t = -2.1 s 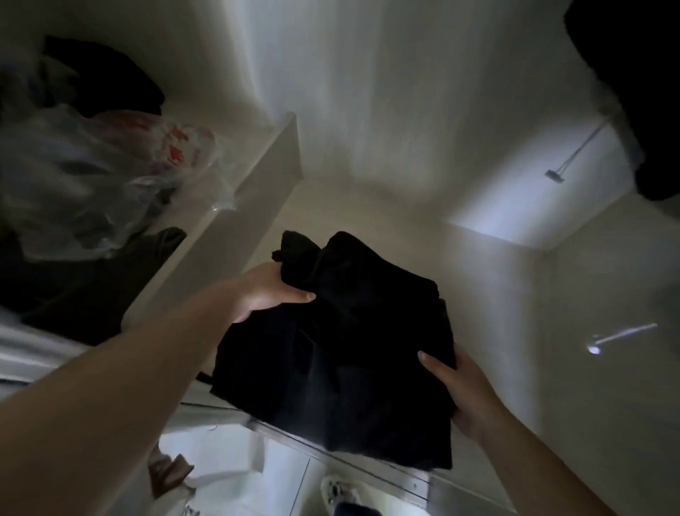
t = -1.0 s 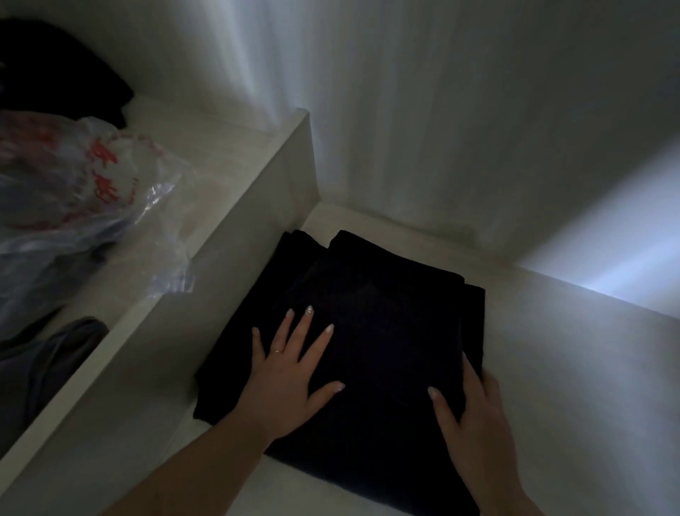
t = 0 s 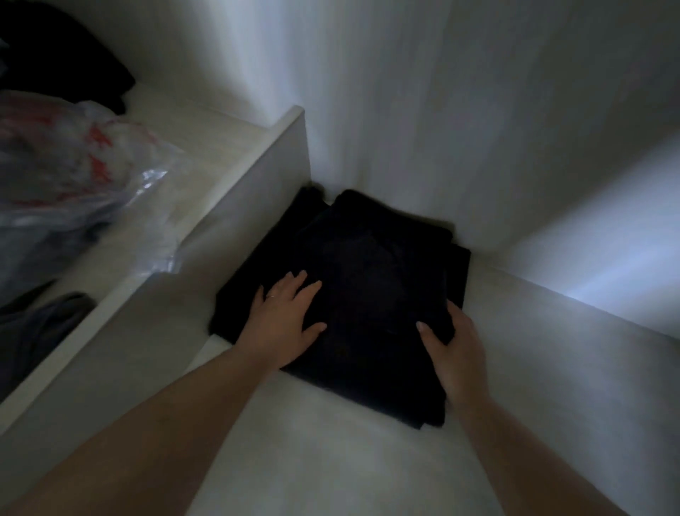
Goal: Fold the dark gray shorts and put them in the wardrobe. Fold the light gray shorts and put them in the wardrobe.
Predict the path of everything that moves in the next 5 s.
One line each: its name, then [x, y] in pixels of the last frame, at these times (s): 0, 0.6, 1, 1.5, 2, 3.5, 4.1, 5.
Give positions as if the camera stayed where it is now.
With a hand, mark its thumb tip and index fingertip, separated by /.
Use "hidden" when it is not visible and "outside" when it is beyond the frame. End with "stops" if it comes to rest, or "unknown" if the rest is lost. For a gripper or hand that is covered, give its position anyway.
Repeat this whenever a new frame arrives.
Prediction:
dark gray shorts: [351, 303] [362, 289] [362, 289] hidden hidden hidden hidden hidden

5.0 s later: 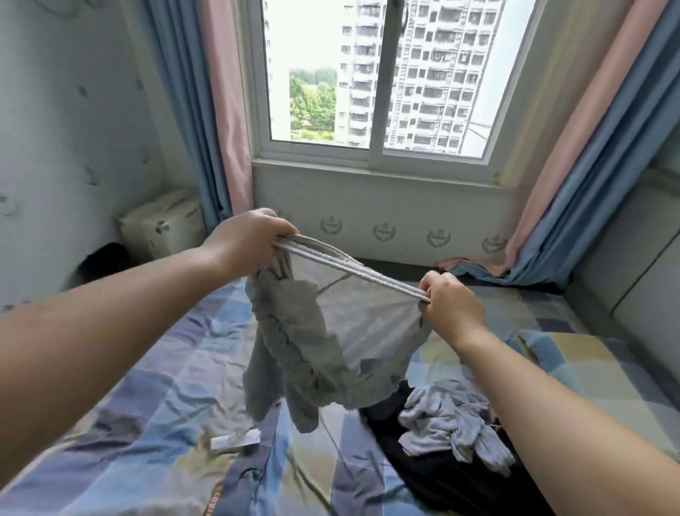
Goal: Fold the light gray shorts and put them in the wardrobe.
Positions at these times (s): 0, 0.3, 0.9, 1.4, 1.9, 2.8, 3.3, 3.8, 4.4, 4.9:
light gray shorts with cream tasseled drawstring: [329, 335] [322, 345] [338, 361] [336, 349] [322, 383] [376, 354] [379, 337] [371, 440] [369, 472] [364, 468]
left hand: [274, 242]/[299, 235] [215, 243]/[231, 239] [204, 255]/[229, 253] [212, 249]/[209, 263] [178, 300]/[179, 307] [273, 297]/[282, 295] [283, 346]/[289, 341] outside outside [281, 498]/[281, 488]
right hand: [424, 294]/[424, 291] [442, 254]/[436, 255] [483, 290]/[467, 295] [482, 286]/[474, 281] [479, 310]/[458, 314] [484, 293]/[472, 283] [485, 344]/[469, 337] outside outside outside

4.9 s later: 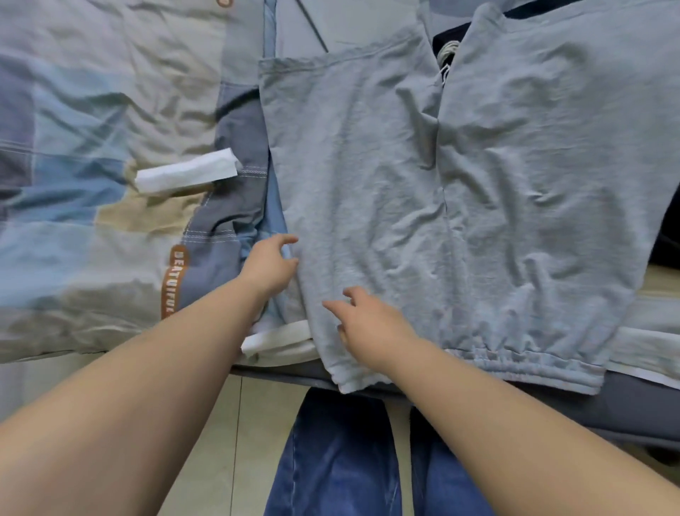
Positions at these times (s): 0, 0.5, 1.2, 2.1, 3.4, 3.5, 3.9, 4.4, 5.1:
light gray shorts with cream tasseled drawstring: [452, 207] [432, 208] [506, 202] [564, 222] [558, 219] [556, 231] [535, 360] [546, 277] [526, 268]
left hand: [293, 257]/[295, 238] [306, 196]/[306, 176] [385, 104]/[350, 61] outside [491, 334]/[483, 332] [486, 356]/[481, 351] [444, 458]/[434, 466] [496, 232]/[498, 238] [533, 259]/[543, 242]
right hand: [342, 321]/[325, 296] [311, 310]/[299, 287] [401, 271]/[397, 266] [620, 316]/[640, 306] [598, 373]/[584, 360] [592, 399]/[578, 384] outside/[571, 498] outside/[676, 249] [569, 252]/[550, 234]

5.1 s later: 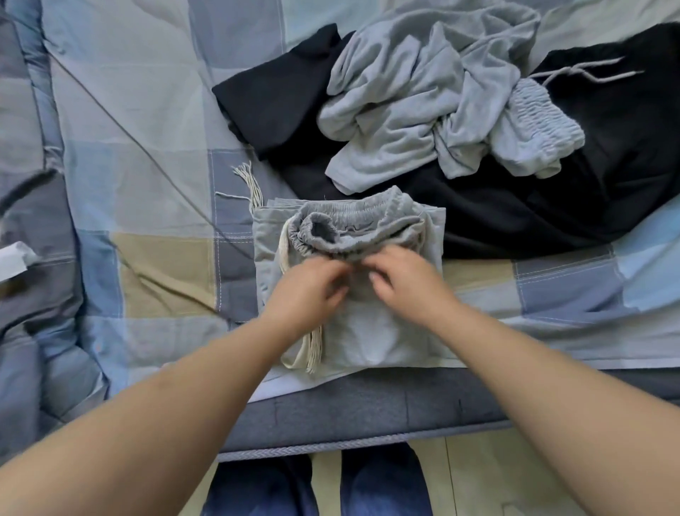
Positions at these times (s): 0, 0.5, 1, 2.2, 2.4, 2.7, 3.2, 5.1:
light gray shorts with cream tasseled drawstring: [353, 293] [354, 272] [354, 268] hidden hidden hidden hidden outside
left hand: [343, 287]/[351, 268] [322, 251]/[298, 218] [319, 268]/[307, 265] unknown
right hand: [370, 273]/[357, 258] [402, 240]/[411, 224] [386, 270]/[397, 260] unknown

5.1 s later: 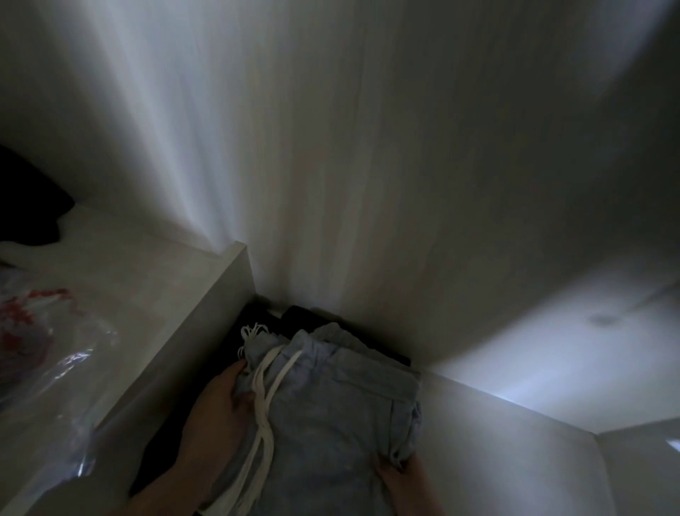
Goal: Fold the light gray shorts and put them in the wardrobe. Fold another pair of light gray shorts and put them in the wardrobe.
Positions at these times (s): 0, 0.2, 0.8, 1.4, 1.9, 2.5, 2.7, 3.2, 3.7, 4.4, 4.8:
light gray shorts with cream tasseled drawstring: [324, 426] [335, 415] [327, 398] [333, 474] [333, 474] hidden hidden hidden hidden hidden hidden
left hand: [248, 393]/[244, 365] [312, 411]/[322, 372] [326, 416]/[313, 372] [238, 438]/[244, 430] unknown

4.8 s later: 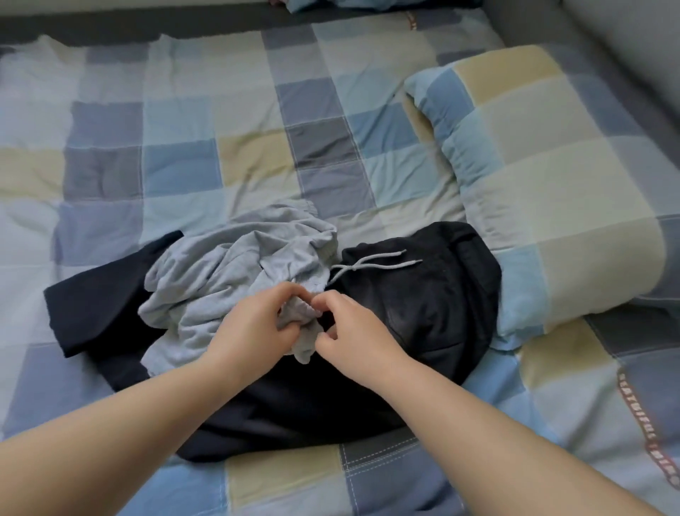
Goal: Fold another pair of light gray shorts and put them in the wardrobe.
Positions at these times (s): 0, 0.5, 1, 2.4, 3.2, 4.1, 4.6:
light gray shorts with thin gray drawstring: [239, 279] [70, 263] outside hidden outside outside [10, 515]
left hand: [297, 323]/[317, 304] outside unknown
right hand: [321, 331]/[306, 304] [196, 335]/[197, 243] outside unknown

